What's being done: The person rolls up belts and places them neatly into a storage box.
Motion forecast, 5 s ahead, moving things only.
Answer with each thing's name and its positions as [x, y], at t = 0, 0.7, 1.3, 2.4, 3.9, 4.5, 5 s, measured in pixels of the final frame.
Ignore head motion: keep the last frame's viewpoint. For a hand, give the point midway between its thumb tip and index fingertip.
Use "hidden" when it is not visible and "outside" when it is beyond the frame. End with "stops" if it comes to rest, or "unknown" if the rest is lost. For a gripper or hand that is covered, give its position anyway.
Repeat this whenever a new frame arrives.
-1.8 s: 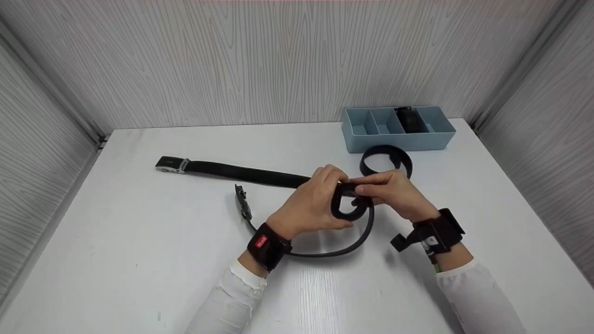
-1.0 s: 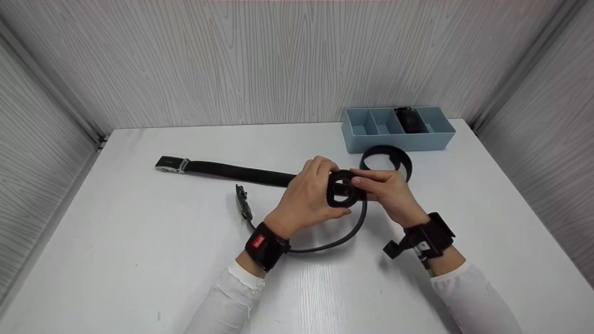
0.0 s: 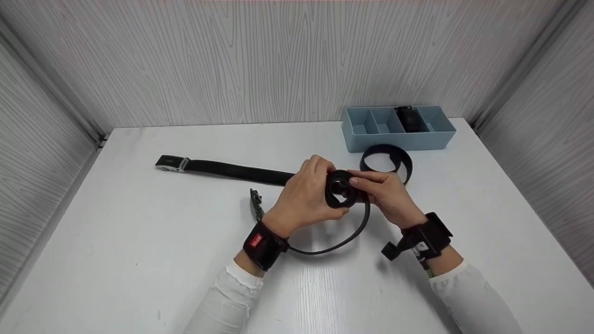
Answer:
black belt with dark metal buckle: [342, 190] [346, 200] [346, 198] [347, 202] [343, 189] [347, 204] [343, 192]
left hand: [336, 186] [339, 194] [342, 193] [341, 194] [335, 183] [341, 198] [336, 185]

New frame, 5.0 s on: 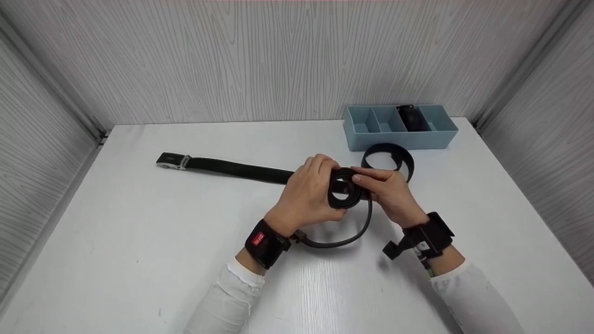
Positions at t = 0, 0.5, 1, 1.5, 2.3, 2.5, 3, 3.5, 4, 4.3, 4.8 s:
left hand: [337, 184] [341, 195] [334, 182] [340, 194] [337, 192] [338, 192] [335, 186] [338, 192] [333, 187] [337, 192] [332, 181]

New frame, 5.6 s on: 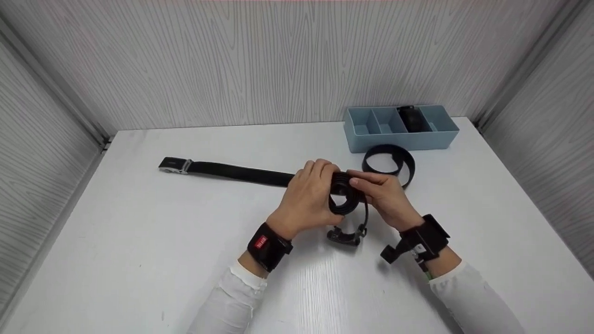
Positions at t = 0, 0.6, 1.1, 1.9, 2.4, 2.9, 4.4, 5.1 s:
black belt with dark metal buckle: [344, 196] [344, 196] [341, 193] [342, 197] [340, 189] [343, 185] [340, 192] [364, 166]
left hand: [336, 189] [337, 190] [332, 187] [336, 192] [332, 180] [339, 176] [323, 177] [318, 162]
right hand: [347, 171] [347, 174] [343, 173] [345, 176] [342, 172] [348, 167] [345, 171] [364, 149]

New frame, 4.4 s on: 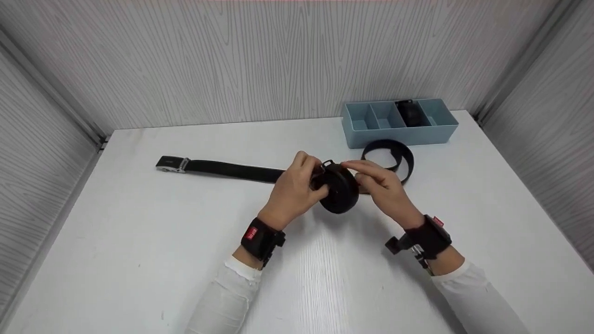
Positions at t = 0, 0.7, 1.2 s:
black belt with dark metal buckle: [338, 188] [362, 162] [394, 106]
left hand: [320, 174] [316, 159] [311, 160]
right hand: [343, 167] [361, 145] [392, 88]

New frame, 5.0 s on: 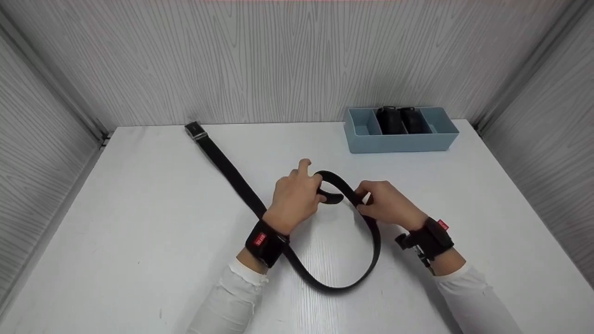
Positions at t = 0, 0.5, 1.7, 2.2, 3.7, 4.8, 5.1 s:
black belt with silver-edged buckle: [317, 285] [304, 294] [294, 312] [285, 311] [285, 305] [294, 287] [293, 294]
left hand: [317, 191] [319, 207] [334, 198] [334, 193] [337, 189] [331, 185] [329, 183]
right hand: [351, 199] [348, 208] [342, 187] stops

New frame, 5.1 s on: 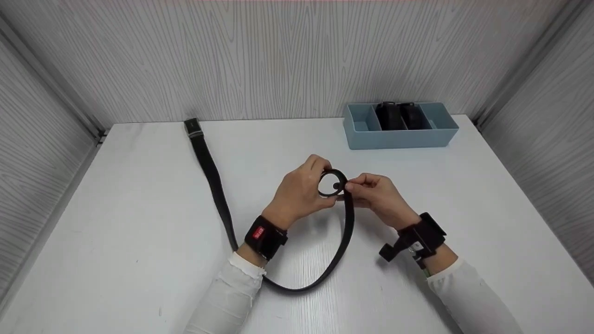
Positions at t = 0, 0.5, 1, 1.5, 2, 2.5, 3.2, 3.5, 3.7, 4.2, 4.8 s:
black belt with silver-edged buckle: [292, 291] [297, 286] [300, 278] [303, 276] [304, 273] [307, 268] [309, 263] [311, 262] [314, 261] [314, 255] [317, 256]
left hand: [329, 180] [335, 190] [332, 185] [336, 192] [334, 186] [337, 188] [331, 183] [337, 188] [340, 193] [334, 187] [343, 195]

